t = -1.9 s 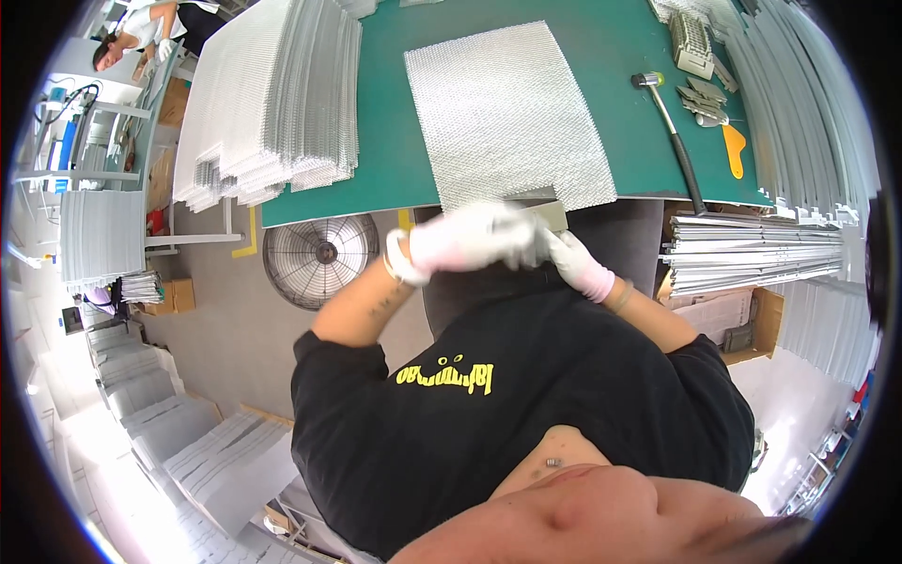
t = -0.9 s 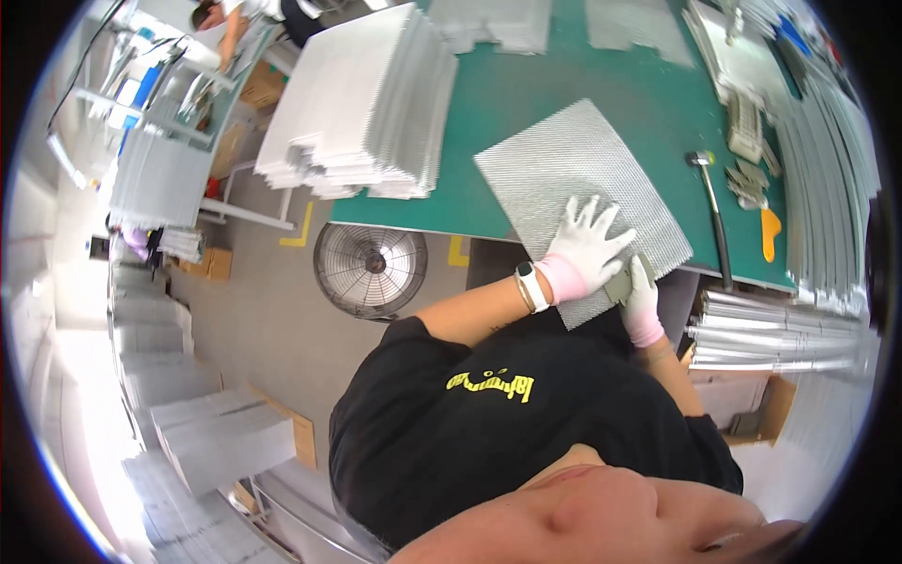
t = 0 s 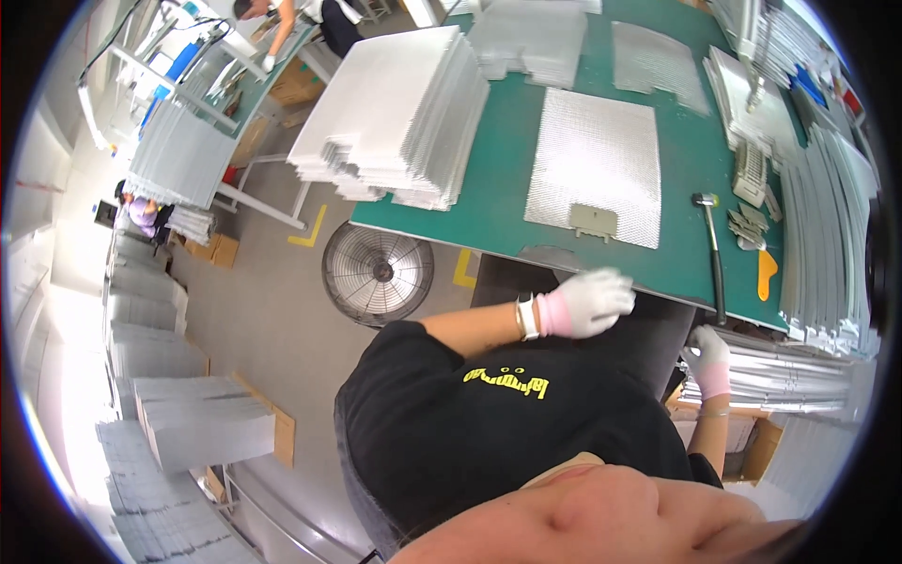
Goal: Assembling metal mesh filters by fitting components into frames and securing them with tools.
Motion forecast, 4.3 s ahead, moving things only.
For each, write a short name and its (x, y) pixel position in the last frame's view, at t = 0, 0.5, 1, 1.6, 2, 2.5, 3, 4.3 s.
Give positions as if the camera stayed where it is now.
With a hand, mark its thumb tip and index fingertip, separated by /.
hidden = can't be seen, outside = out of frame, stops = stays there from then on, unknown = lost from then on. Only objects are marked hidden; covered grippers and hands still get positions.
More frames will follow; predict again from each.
layered metal mesh panel: (598, 162) (598, 162) (598, 162) (603, 200) (613, 150) (628, 157) (628, 162) (528, 9)
gray plastic latch: (593, 220) (593, 220) (593, 220) (561, 256) (596, 202) (612, 206) (619, 217) (556, 188)
aluminum frame strip: hidden (606, 267) (748, 332) (648, 250) (665, 262) (672, 274) (683, 272) (686, 227)
left hand: (611, 312)/(627, 302) (474, 218)/(524, 215) (509, 233)/(543, 268) (604, 280)/(619, 282) (654, 212)/(670, 215) (668, 218)/(676, 219) (588, 228)/(586, 203) (423, 178)/(413, 150)
right hand: (685, 351)/(694, 343) (665, 330)/(654, 316) (825, 273)/(809, 254) (646, 263)/(638, 253) (662, 298)/(669, 267) (661, 304)/(675, 275) (676, 221)/(671, 217) (669, 190)/(670, 151)

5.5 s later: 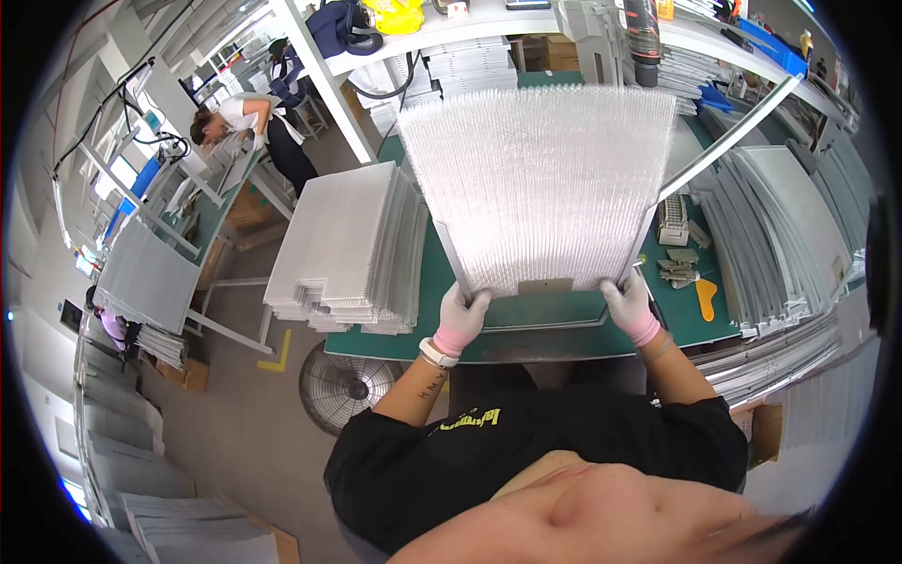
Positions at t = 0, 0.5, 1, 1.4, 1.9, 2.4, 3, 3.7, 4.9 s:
layered metal mesh panel: (538, 190) (543, 219) (547, 268) (546, 273) (559, 406) (558, 415) (561, 408) (550, 291) (528, 300)
gray plastic latch: (545, 286) (546, 308) (543, 328) (541, 326) (540, 331) (543, 336) (554, 327) hidden hidden
aluminum frame strip: (637, 247) (637, 272) (645, 266) (632, 279) (629, 343) (631, 351) (633, 346) (665, 252) (523, 275)
left hand: (482, 288)/(479, 273) (476, 261)/(474, 245) (487, 300)/(482, 283) (456, 275)/(456, 248) (500, 377)/(520, 350) (484, 338)/(496, 330) (556, 343)/(562, 330) (485, 315)/(471, 306) (486, 295)/(475, 287)
right hand: (606, 279)/(605, 258) (635, 238)/(633, 216) (616, 284)/(617, 260) (647, 229)/(636, 206) (699, 405)/(672, 396) (658, 423)/(676, 410) (683, 414)/(673, 394) (657, 264)/(659, 239) (603, 272)/(595, 269)

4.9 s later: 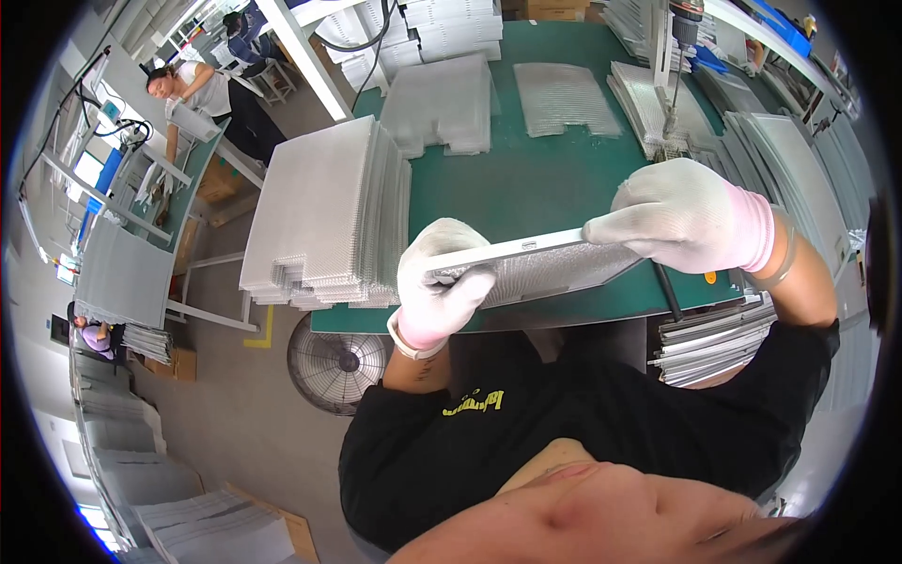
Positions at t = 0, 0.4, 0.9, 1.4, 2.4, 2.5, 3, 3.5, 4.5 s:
layered metal mesh panel: (550, 271) (537, 257) (539, 241) (532, 253) (506, 225) (485, 223) (496, 197) (492, 194) (505, 181)
gray plastic latch: hidden hidden hidden hidden hidden hidden (432, 199) (434, 197) (446, 174)
aluminum frame strip: (543, 241) (503, 221) (502, 190) (498, 211) (504, 212) (484, 212) (507, 160) (509, 160) (525, 144)
black-handled mallet: (668, 289) (668, 289) (668, 289) (668, 289) (668, 289) (683, 261) (720, 161) (695, 199) (633, 244)
orange power screwdriver with screw feeder: (685, 21) (685, 21) (685, 21) (685, 21) (685, 21) (685, 21) (685, 21) (685, 21) (681, 81)
left hand: (498, 264)/(485, 255) (481, 233)/(388, 213) (452, 218)/(419, 194) (456, 229)/(426, 210) (683, 278)/(687, 268) (654, 248)/(654, 243) (637, 191)/(626, 184) (637, 192)/(624, 180) (651, 184)/(628, 190)
right hand: (634, 238)/(628, 235) (609, 228)/(566, 214) (608, 199)/(556, 182) (606, 212)/(557, 196) (670, 281)/(680, 263) (677, 281)/(683, 266) (766, 248)/(777, 196) (721, 270)/(721, 221) outside

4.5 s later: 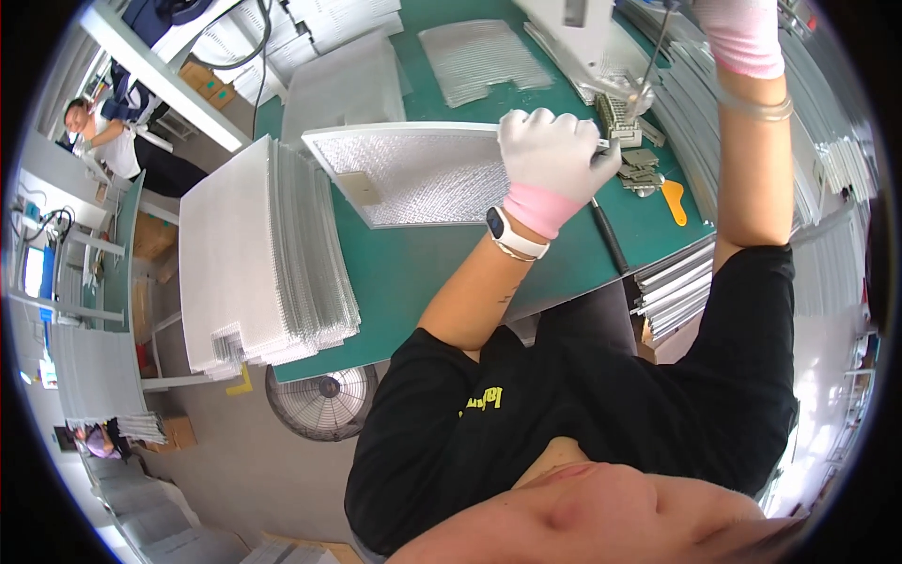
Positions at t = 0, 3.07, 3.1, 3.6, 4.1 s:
layered metal mesh panel: (430, 176) (586, 321) (588, 322) (606, 330) (613, 331)
aluminum frame strip: (444, 125) (565, 288) (568, 292) (595, 312) (609, 319)
orange power screwdriver with screw feeder: (641, 17) (661, 93) (657, 104) (627, 168) (586, 159)
left hand: (606, 141)/(580, 154) (557, 300)/(539, 289) (557, 305)/(540, 295) (570, 322)/(564, 303) (588, 330)/(589, 296)

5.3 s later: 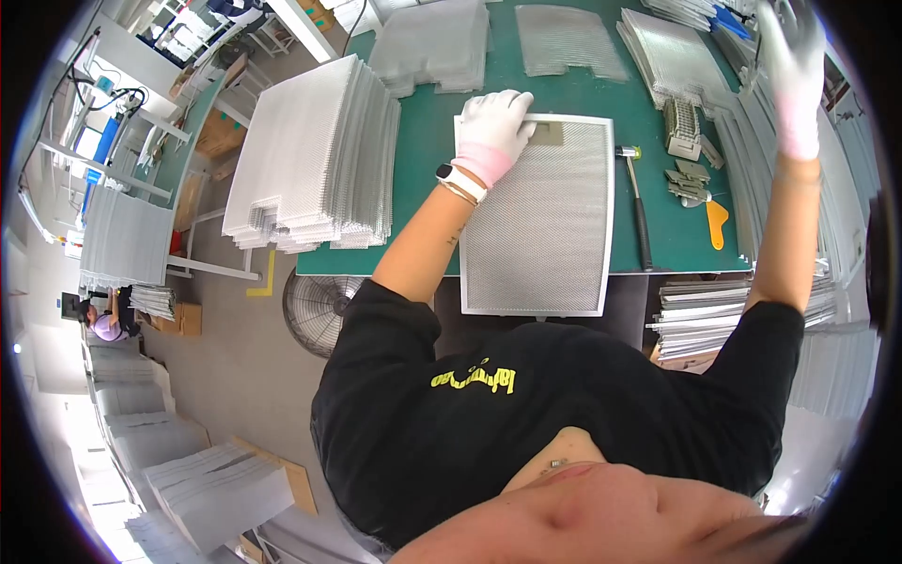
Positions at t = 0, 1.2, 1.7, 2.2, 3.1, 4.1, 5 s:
layered metal mesh panel: (536, 219) (523, 229) (524, 231) (511, 232) hidden (812, 141) (812, 141)
gray plastic latch: (545, 134) hidden (530, 148) (530, 158) hidden hidden hidden
aluminum frame strip: (609, 219) (600, 242) (596, 194) (589, 240) (858, 191) (793, 138) (793, 138)
black-handled mallet: (637, 200) (492, 133) (488, 144) (611, 158) (628, 166) stops
notched metal mesh sheet: hidden hidden hidden hidden (286, 135) (279, 146) (274, 156)
left hand: (534, 125)/(527, 106) (469, 311)/(477, 310) (470, 314)/(481, 316) (433, 310)/(441, 299) (305, 193)/(276, 184) (288, 212)/(247, 199) (264, 240)/(239, 228)

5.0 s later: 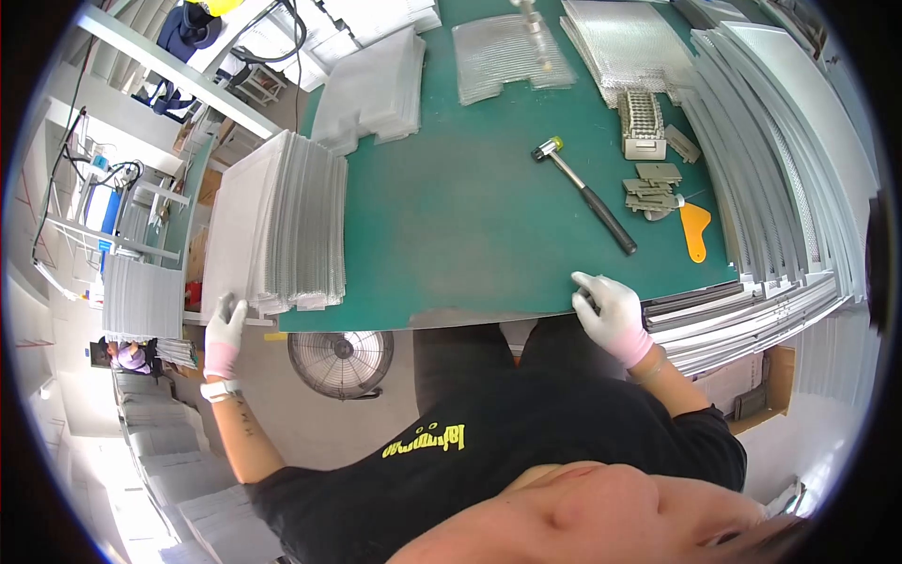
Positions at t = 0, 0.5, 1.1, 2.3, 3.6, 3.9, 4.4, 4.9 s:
notched metal mesh sheet: (242, 226) (160, 259) (454, 234) (442, 239) hidden hidden hidden hidden
notched metal mesh sheet: hidden hidden hidden (426, 153) (456, 232) (459, 226) stops
notched metal mesh sheet: hidden hidden hidden hidden (583, 56) (583, 56) (602, 36) (464, 89)
left hand: (241, 303)/(222, 292) (187, 336)/(177, 310) (453, 287)/(424, 249) (411, 275)/(394, 242) (434, 297)/(392, 259) (429, 283)/(406, 247) unknown
right hand: (581, 294)/(578, 276) (585, 286)/(582, 268) (514, 241)/(489, 217) (550, 241)/(532, 219) (531, 261)/(534, 237) (540, 96)/(548, 86) (554, 47)/(561, 30) (578, 65)/(575, 36)

